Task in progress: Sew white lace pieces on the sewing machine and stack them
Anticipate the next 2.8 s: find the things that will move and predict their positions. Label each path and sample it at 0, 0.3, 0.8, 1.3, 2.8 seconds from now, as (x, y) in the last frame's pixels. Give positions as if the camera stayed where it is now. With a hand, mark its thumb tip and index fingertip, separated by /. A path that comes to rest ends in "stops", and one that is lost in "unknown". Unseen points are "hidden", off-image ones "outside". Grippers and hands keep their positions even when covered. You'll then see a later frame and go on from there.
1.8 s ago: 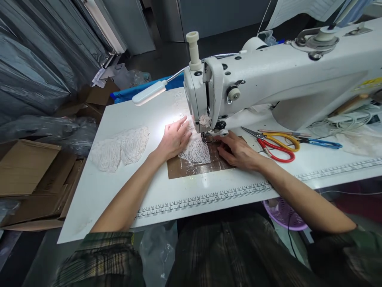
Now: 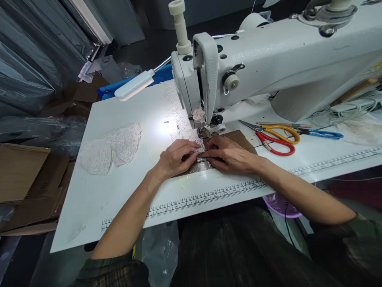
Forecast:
white lace piece: (193, 140) (192, 139) (192, 139) (193, 139) (187, 132)
left hand: (198, 153)/(199, 155) (200, 156)/(200, 157) (200, 157)/(200, 157) (201, 161)/(201, 161) (201, 157)/(201, 146)
right hand: (209, 160)/(199, 159) (211, 161)/(202, 162) (212, 150)/(201, 146) (212, 153)/(201, 152) (210, 150)/(200, 145)

